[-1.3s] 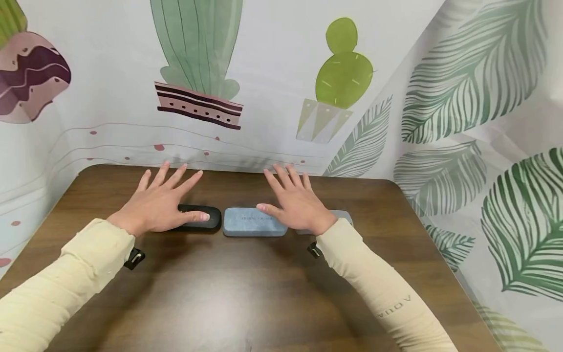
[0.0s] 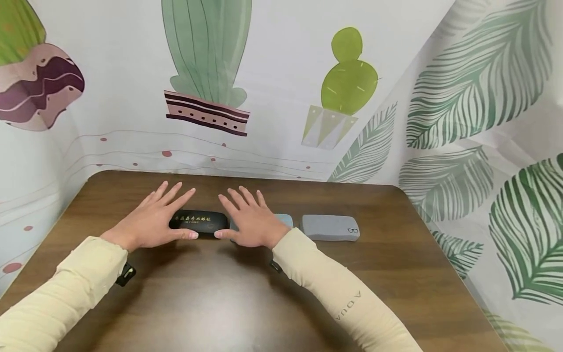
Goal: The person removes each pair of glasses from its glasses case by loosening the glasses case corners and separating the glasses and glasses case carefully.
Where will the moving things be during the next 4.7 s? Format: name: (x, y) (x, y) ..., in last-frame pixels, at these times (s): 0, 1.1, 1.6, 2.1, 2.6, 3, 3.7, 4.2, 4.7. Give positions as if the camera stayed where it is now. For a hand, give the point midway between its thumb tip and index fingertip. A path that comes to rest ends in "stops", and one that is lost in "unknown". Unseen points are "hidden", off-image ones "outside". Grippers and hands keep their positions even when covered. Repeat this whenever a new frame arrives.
black glasses case with gold lettering: (198, 224) (192, 223) (190, 223) (188, 223) (189, 224) (190, 224) (188, 219) (186, 217) (183, 218)
left hand: (198, 212) (183, 224) (182, 224) (179, 224) (178, 225) (178, 225) (179, 221) (176, 219) (173, 220)

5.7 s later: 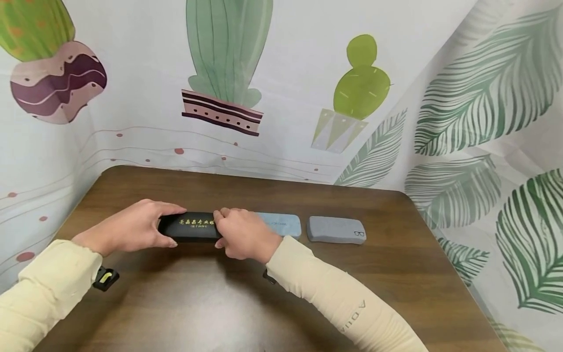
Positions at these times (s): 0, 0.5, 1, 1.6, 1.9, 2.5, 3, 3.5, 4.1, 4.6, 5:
black glasses case with gold lettering: (193, 226) (191, 234) (187, 243) (186, 247) (185, 246) (183, 246) (184, 247) (183, 246) (184, 245) (187, 245) (189, 245)
left hand: (183, 230) (181, 238) (178, 245) stops
right hand: (218, 231) (217, 238) (213, 247) (211, 249) (211, 247) (212, 259) (213, 258) (214, 255) (215, 251) (216, 248) (216, 243)

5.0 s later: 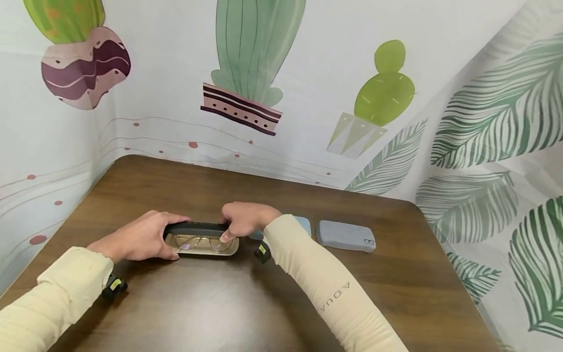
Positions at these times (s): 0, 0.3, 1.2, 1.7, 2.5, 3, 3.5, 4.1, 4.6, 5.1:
round metal-framed glasses: (202, 243) (202, 243) (202, 243) (202, 243) (202, 243) (188, 242) (187, 242) (185, 242) (185, 246) (181, 267)
right hand: (228, 239) (222, 234) (218, 222) (207, 237) (200, 243) (207, 240) (206, 239) (205, 237) (206, 243) (201, 264)

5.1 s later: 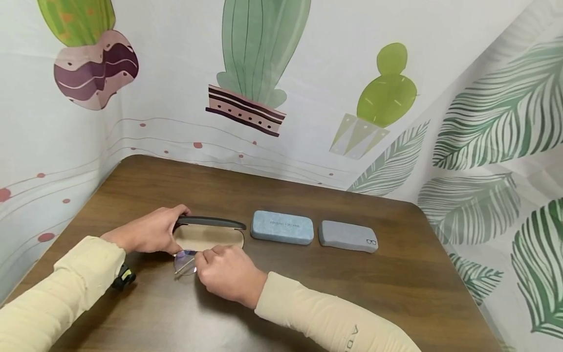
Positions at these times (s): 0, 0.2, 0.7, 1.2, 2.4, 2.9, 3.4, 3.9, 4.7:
round metal-framed glasses: (187, 263) (184, 270) (178, 280) (176, 283) (196, 283) stops
right hand: (206, 262) (203, 267) (196, 276) (197, 282) (221, 221) (219, 224) (217, 229) (218, 231) (217, 235)

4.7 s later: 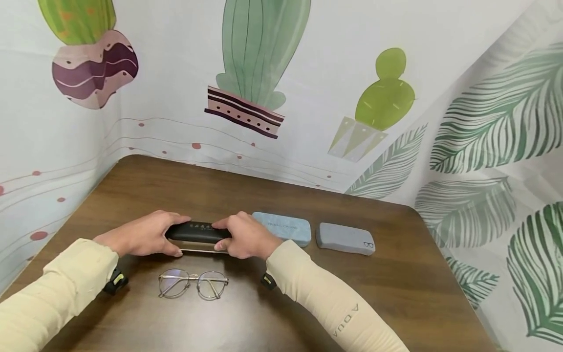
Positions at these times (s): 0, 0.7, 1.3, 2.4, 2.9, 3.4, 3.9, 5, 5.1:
black glasses case with gold lettering: (199, 237) (197, 237) (199, 238) (200, 239) (201, 238) (203, 222) (204, 215) stops
left hand: (191, 238) (190, 238) (187, 237) (189, 243) (191, 241) (193, 226) (194, 219) stops
right hand: (215, 236) (214, 241) (213, 243) (217, 245) (220, 244) (222, 231) (222, 223) stops

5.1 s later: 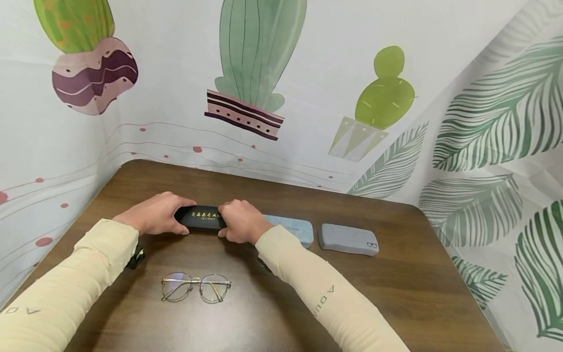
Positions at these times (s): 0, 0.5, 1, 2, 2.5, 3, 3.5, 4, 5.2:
light blue glasses case: (289, 228) (289, 228) (289, 228) (289, 228) (299, 235) (299, 234) (304, 230) (310, 238) (306, 257)
left hand: (194, 221) (195, 218) (207, 215) (266, 230) (270, 228) (269, 229) (270, 224) (271, 229) (266, 254)
right hand: (221, 226) (221, 225) (225, 219) (285, 230) (302, 234) (300, 232) (303, 227) (306, 233) (300, 258)

